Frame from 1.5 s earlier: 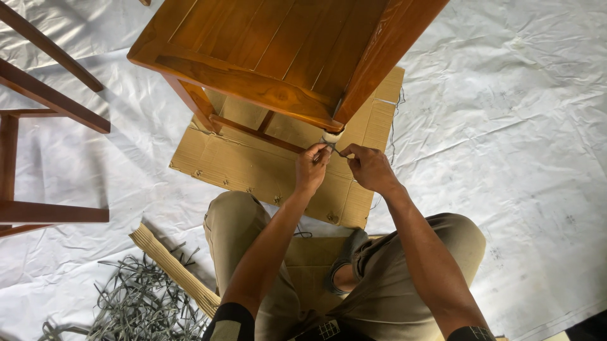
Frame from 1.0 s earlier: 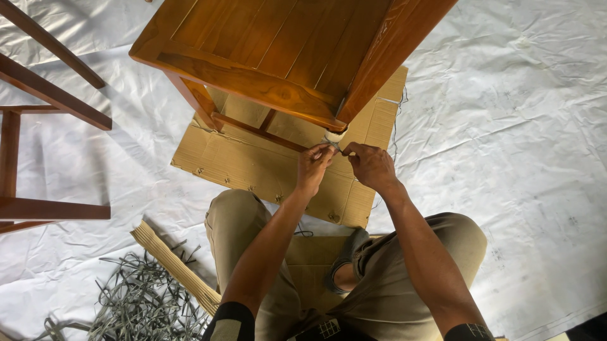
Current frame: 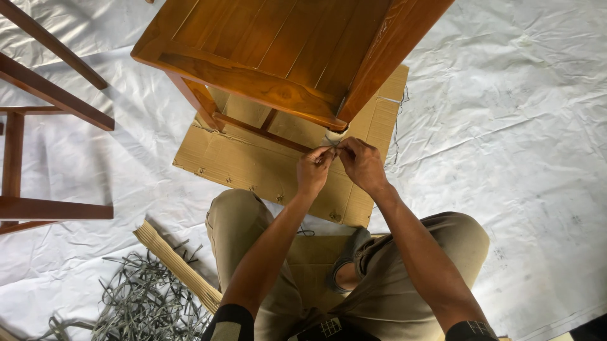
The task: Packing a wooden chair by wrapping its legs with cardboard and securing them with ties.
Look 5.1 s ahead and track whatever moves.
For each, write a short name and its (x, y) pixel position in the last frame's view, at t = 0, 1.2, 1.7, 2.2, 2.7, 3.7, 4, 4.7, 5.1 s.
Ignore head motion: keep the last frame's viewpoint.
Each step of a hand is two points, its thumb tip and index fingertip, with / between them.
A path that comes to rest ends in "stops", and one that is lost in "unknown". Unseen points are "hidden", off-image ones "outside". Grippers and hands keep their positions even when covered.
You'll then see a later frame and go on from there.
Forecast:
left hand: (332, 153)/(335, 150) (333, 146)/(330, 150) (333, 153)/(332, 149) (335, 156)/(331, 157) (327, 153)/(325, 157) (335, 158)/(336, 154) (334, 160)/(336, 154) (333, 162)/(334, 154) (326, 145)/(330, 145)
right hand: (341, 153)/(338, 149) (339, 149)/(339, 153) (339, 149)/(335, 149) (344, 153)/(340, 147) (353, 140)/(352, 139) (338, 161)/(336, 159) (337, 167)/(337, 168) (341, 149)/(337, 146) (342, 147)/(340, 145)

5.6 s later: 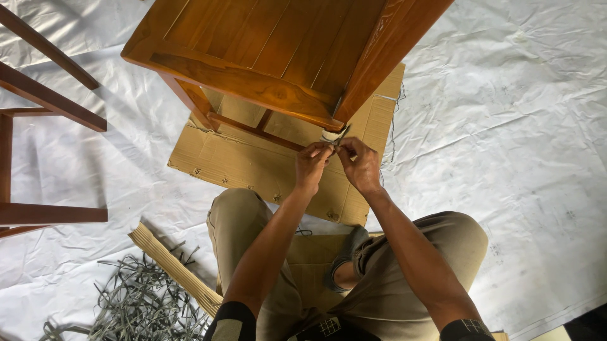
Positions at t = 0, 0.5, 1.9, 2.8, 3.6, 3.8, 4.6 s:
left hand: (334, 149)/(332, 147) (331, 150)/(331, 148) (325, 151)/(324, 151) (328, 150)/(323, 147) (327, 153)/(324, 150) (323, 153)/(321, 150) (306, 173)/(305, 169)
right hand: (336, 148)/(338, 145) (339, 149)/(334, 147) (345, 138)/(350, 139) (343, 142)/(343, 139) (344, 134)/(348, 126) (351, 131)/(357, 122) (348, 132)/(351, 126)

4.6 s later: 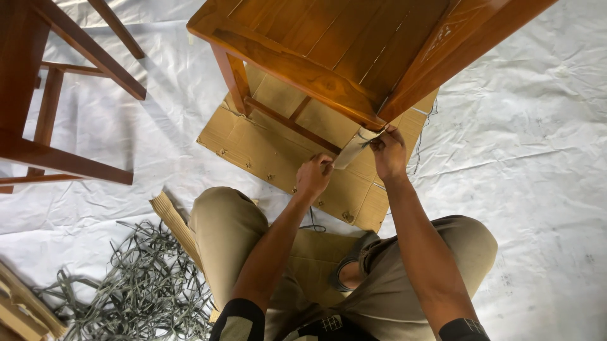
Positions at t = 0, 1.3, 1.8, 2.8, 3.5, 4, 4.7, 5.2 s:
grey fabric tie: (313, 224) (313, 224) (293, 219) (390, 152) (348, 125) (352, 138) (347, 156) (347, 160)
left hand: (332, 166)/(331, 162) (275, 227)/(273, 225) (279, 223)/(282, 216) (317, 145)/(316, 148) (337, 125)/(339, 122) (340, 145)/(337, 145) (351, 157)/(345, 156) (353, 159)/(349, 158)
right hand: (380, 131)/(384, 126) (335, 181)/(330, 188) (295, 224)/(299, 225) (396, 160)/(394, 165) (370, 128)/(368, 129) (369, 138)/(366, 142) (353, 166)/(350, 169) (367, 165)/(363, 158)

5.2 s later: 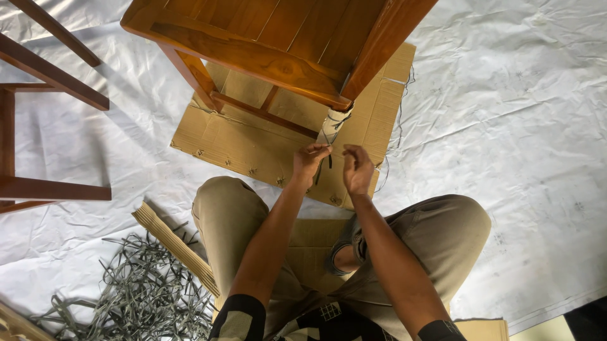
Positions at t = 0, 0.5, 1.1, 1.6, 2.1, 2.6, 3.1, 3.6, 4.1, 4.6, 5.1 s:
grey fabric tie: (328, 149) (328, 145) (326, 137) (325, 138) (326, 136) (326, 135) (325, 133) (328, 133) (329, 132) (328, 133) (330, 137)
left hand: (332, 148)/(329, 147) (333, 153)/(332, 147) (325, 141)/(325, 142) (323, 133)/(324, 136) (324, 135)/(325, 135) (326, 134)/(325, 136) (327, 144)/(325, 143) (324, 144)/(323, 145) (316, 142)/(316, 143) (320, 146)/(323, 142) (329, 144)/(329, 142)
right hand: (347, 153)/(342, 147) (330, 138)/(334, 138) (331, 141)/(328, 140) (331, 138)/(329, 139) (332, 136)/(330, 137) (332, 136)/(329, 135) (335, 140)/(329, 138) (342, 134)/(344, 135) (347, 128)/(350, 131) (339, 137)/(338, 135) (332, 141)/(331, 136)

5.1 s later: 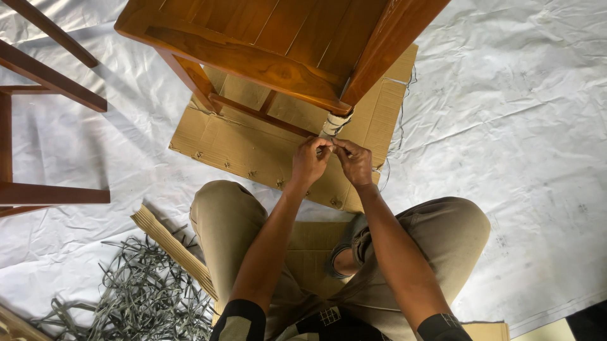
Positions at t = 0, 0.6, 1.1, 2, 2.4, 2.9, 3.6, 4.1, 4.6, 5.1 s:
left hand: (330, 149)/(330, 147) (332, 140)/(331, 139) (331, 137)/(330, 138) (335, 144)/(337, 141) (334, 142)/(329, 137) (328, 137)/(325, 138) (316, 132)/(316, 132) (317, 134)/(317, 134) (320, 144)/(330, 135) (329, 145)/(330, 142)
right hand: (333, 146)/(332, 141) (337, 146)/(333, 144) (338, 141)/(337, 147) (337, 142)/(335, 137) (336, 144)/(333, 138) (338, 141)/(340, 136) (352, 134)/(361, 132) (357, 140)/(361, 140) (341, 138)/(341, 133) (341, 135)/(342, 135)

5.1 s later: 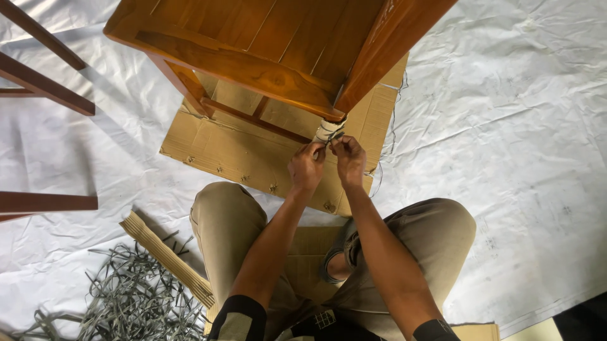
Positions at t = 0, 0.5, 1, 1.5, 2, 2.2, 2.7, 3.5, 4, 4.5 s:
grey fabric tie: hidden hidden hidden hidden hidden hidden hidden (164, 262) (121, 265) (174, 227)
left hand: (323, 150)/(324, 147) (323, 147)/(321, 146) (310, 167)/(310, 163) (280, 192)/(280, 189) (245, 221)/(244, 219) (229, 235)/(228, 232) (188, 266)/(183, 264) (177, 251)/(168, 255) (136, 264)/(126, 260) (198, 232)/(182, 224)
right hand: (335, 140)/(335, 140) (334, 143)/(339, 137) (324, 163)/(326, 159) (297, 193)/(297, 187) (253, 214)/(253, 207) (241, 225)/(241, 217) (224, 248)/(225, 241) (234, 247)/(233, 242) (235, 245)/(234, 240) (239, 230)/(237, 226)

